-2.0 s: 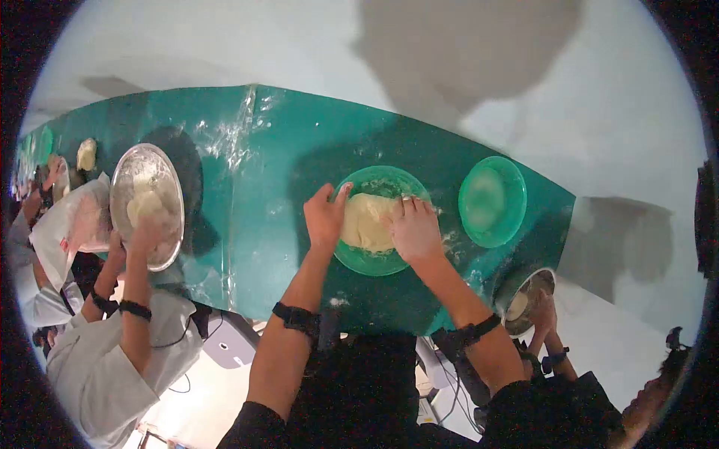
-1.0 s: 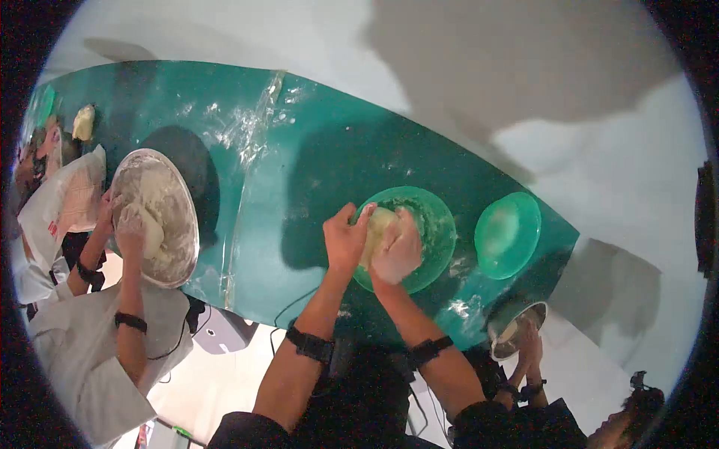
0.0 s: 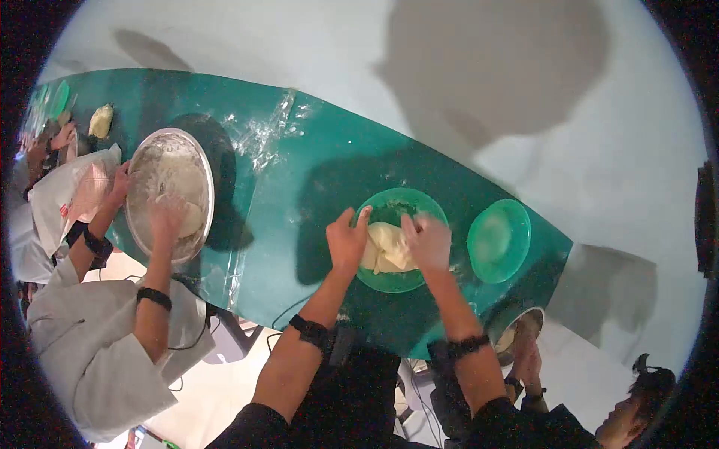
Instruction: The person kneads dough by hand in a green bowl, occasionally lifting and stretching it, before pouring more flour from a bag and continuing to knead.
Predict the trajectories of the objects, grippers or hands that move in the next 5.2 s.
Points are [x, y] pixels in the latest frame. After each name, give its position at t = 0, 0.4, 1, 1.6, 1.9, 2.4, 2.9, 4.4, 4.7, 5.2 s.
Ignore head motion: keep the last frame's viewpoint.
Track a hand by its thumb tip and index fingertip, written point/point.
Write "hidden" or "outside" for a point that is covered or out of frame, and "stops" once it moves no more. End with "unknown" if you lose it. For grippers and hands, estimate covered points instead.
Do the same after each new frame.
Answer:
pale dough ball: [389, 247] [388, 250] [399, 236] [374, 255] [371, 260] [374, 270] [377, 252] [375, 271] [367, 284] [369, 295]
green plastic mixing bowl: [399, 240] [403, 238] [407, 239] [387, 255] [380, 254] [383, 252] [382, 254] [386, 277] [376, 285] [374, 273]
left hand: [368, 209]/[352, 225] [372, 205]/[356, 220] [370, 202]/[358, 215] [359, 221]/[350, 222] [368, 212]/[356, 209] [379, 213]/[364, 213] [354, 216]/[343, 223] [344, 272]/[339, 278] [354, 251]/[344, 257] [371, 235]/[356, 235]
right hand: [399, 233]/[402, 229] [378, 240]/[388, 223] [393, 197]/[394, 206] [377, 221]/[383, 222] [384, 239]/[380, 237] [347, 261]/[364, 247] [368, 223]/[373, 219] [385, 245]/[388, 239] [373, 255]/[377, 248] [370, 273]/[381, 273]

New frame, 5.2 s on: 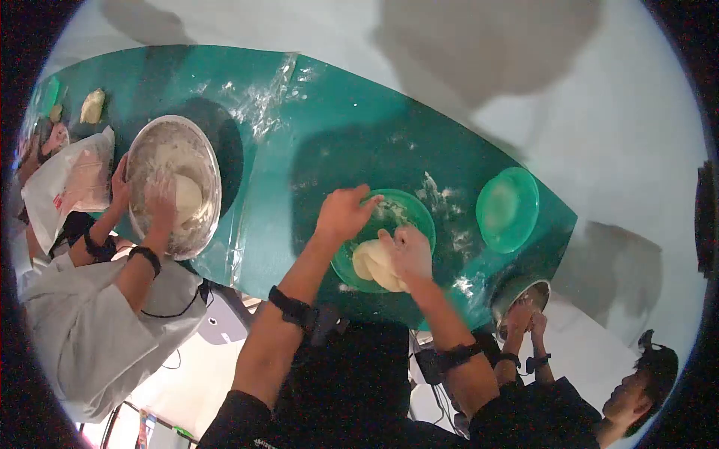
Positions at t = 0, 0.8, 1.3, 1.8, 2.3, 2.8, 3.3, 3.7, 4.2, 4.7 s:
pale dough ball: [379, 264] [376, 235] [373, 270] [375, 271] [384, 247] [364, 252] [357, 254] [354, 265] [355, 248] [352, 253]
green plastic mixing bowl: [383, 240] [386, 238] [382, 257] [388, 254] [388, 251] [371, 256] [366, 250] [366, 250] [367, 244] [369, 251]
left hand: [380, 200]/[363, 201] [345, 200]/[337, 211] [358, 226]/[343, 229] [360, 224]/[346, 229] [356, 230]/[348, 229] [340, 225]/[329, 228] [352, 210]/[338, 212] [356, 211]/[342, 209] [351, 203]/[333, 216] [329, 236]/[322, 239]
right hand: [379, 241]/[391, 240] [383, 208]/[384, 201] [380, 250]/[386, 256] [346, 254]/[360, 240] [375, 228]/[379, 222] [387, 236]/[390, 233] [352, 248]/[380, 233] [348, 249]/[363, 239] [342, 231]/[349, 222] [355, 233]/[355, 226]

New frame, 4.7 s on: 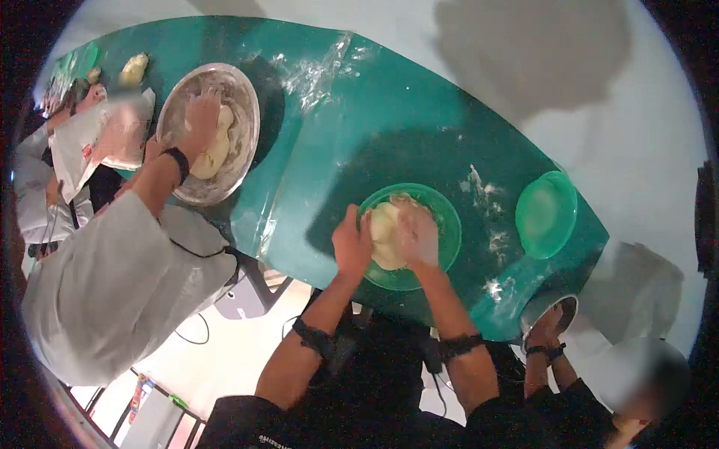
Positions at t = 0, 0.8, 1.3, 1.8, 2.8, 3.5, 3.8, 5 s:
pale dough ball: [391, 235] [401, 243] [393, 238] [389, 248] [410, 261] [400, 241] [394, 260] [390, 260]
green plastic mixing bowl: [408, 236] [413, 245] [408, 246] [403, 251] [415, 248] [414, 249] [408, 256] [395, 261]
left hand: [369, 215]/[361, 218] [388, 213]/[375, 216] [364, 240]/[357, 242] [403, 208]/[379, 210] [410, 206]/[390, 207] [383, 221]/[373, 223] [410, 216]/[399, 205] [355, 217]/[346, 201]
right hand: [396, 214]/[397, 207] [399, 223]/[403, 207] [412, 214]/[409, 209] [395, 226]/[407, 220] [378, 250]/[386, 237] [401, 226]/[410, 221] [418, 255]/[418, 255] [481, 286]/[496, 242]

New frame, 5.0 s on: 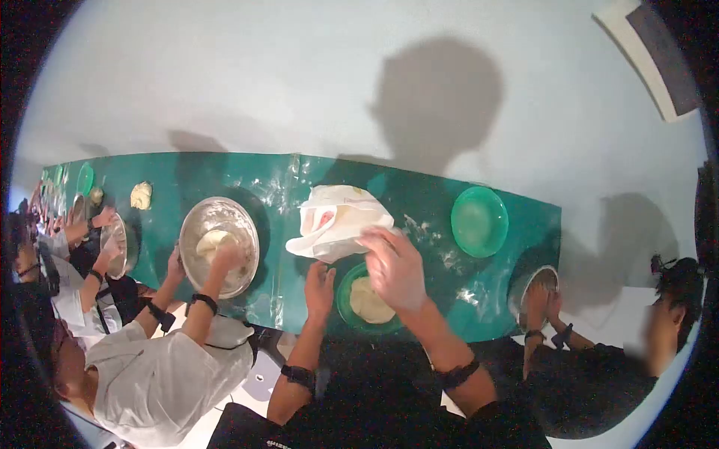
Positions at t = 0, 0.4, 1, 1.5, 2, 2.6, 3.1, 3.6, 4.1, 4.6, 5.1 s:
pale dough ball: [372, 300] [372, 300] [372, 300] [372, 300] [372, 300] [372, 300] [390, 285] [390, 288] [390, 292] [396, 288] [388, 281]
green plastic mixing bowl: [373, 299] [373, 299] [373, 299] [373, 299] [373, 299] [373, 299] [373, 299] [373, 299] [396, 288] [395, 279] [394, 278]
white and yellow flour bag: [343, 221] [343, 221] [335, 240] [326, 238] [326, 238] [326, 238] [332, 239] [318, 198] [313, 196] stops
left hand: [333, 271]/[325, 264] [328, 275]/[322, 271] [325, 284]/[325, 279] [321, 296]/[321, 295] [319, 327]/[321, 325] [335, 314]/[336, 313] [347, 265]/[342, 259] [325, 205]/[322, 205] [370, 275]/[364, 271] [371, 259]/[363, 254] [365, 254]/[357, 262]
right hand: [367, 254]/[363, 236] [325, 216]/[325, 214] [325, 232]/[323, 228] [399, 271]/[391, 255] [547, 283]/[547, 282] [403, 290]/[403, 280] [392, 285]/[402, 272] [395, 284]/[404, 271] [383, 286]/[383, 263] [395, 286]/[392, 266] [374, 261]/[380, 259]

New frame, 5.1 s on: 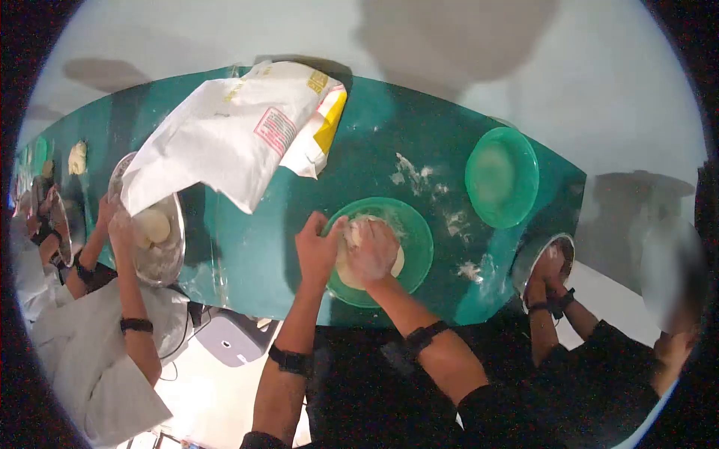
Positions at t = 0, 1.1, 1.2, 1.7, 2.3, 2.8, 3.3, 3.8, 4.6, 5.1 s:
pale dough ball: [366, 256] [376, 265] [374, 260] [368, 242] [363, 275] [359, 292] [371, 272] [367, 271] [363, 288] [350, 288]
green plastic mixing bowl: [376, 251] [387, 282] [380, 271] [369, 262] [359, 309] [363, 302] [363, 271] [377, 308] [350, 314] [344, 301]
left hand: [332, 215]/[321, 228] [335, 219]/[324, 231] [334, 218]/[323, 234] [323, 242]/[319, 245] [347, 242]/[338, 240] [361, 241]/[339, 246] [352, 232]/[334, 245] [337, 268]/[329, 273] [371, 235]/[346, 230] [347, 239]/[329, 249]
right hand: [346, 228]/[355, 226] [351, 261]/[365, 240] [346, 252]/[360, 236] [365, 204]/[372, 210] [376, 247]/[377, 238] [347, 285]/[364, 263] [352, 260]/[359, 249] [370, 242]/[380, 240] [381, 280]/[388, 262] [331, 281]/[343, 261]

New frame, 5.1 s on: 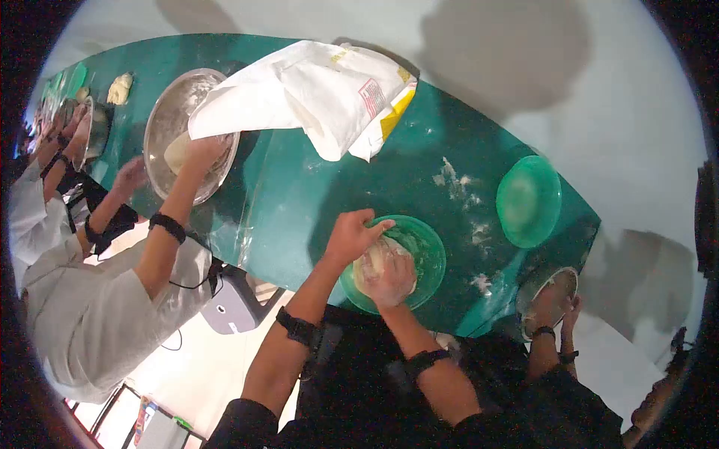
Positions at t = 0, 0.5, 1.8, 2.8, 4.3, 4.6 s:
pale dough ball: [380, 268] [386, 257] [396, 253] [391, 260] [389, 247] [390, 250]
left hand: [388, 221]/[367, 228] [347, 252]/[344, 257] [361, 242]/[353, 247] [362, 238]/[354, 245] [360, 228]/[353, 235] [362, 226]/[354, 236]
right hand: [363, 258]/[379, 241] [385, 236]/[392, 228] [394, 224]/[398, 223] [382, 232]/[390, 229] [380, 221]/[392, 219] [380, 226]/[393, 224]

